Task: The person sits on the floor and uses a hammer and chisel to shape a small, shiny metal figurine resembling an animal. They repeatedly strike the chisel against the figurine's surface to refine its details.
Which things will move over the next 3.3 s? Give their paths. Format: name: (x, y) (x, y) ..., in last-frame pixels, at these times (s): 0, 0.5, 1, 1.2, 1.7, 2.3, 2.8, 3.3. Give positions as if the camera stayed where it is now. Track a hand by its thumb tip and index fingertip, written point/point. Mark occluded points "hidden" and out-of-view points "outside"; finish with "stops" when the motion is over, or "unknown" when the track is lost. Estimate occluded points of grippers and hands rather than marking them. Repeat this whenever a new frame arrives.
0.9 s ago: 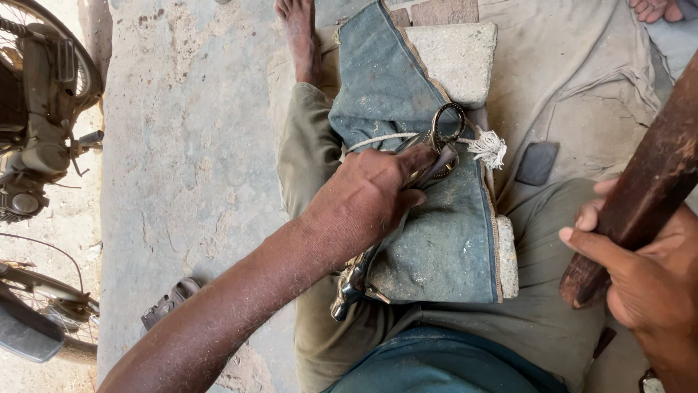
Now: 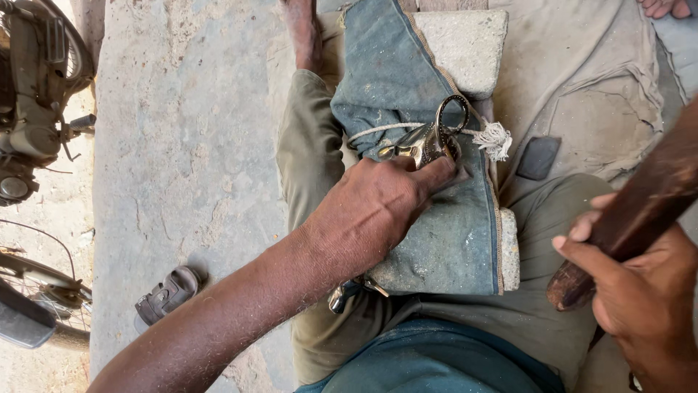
dark wooden mallet stick: (638, 207) (639, 229) (539, 214) (528, 215) (523, 214) (526, 226) (557, 242) (548, 234)
small flat grey chisel: (447, 178) (445, 181) (444, 190) (446, 189) (436, 194) (431, 196) hidden hidden
left hand: (417, 192)/(452, 158) (427, 203)/(451, 161) (426, 212)/(448, 169) (421, 187)/(447, 170) (418, 205)/(437, 175) (406, 210)/(425, 189) (385, 271)/(372, 177) (380, 273)/(355, 184)
right hand: (570, 246)/(590, 215) (572, 248)/(602, 223) (562, 274)/(570, 242) (549, 268)/(554, 244) (555, 269)/(559, 234) (541, 288)/(544, 264) (532, 262)/(543, 242) (529, 258)/(529, 239)

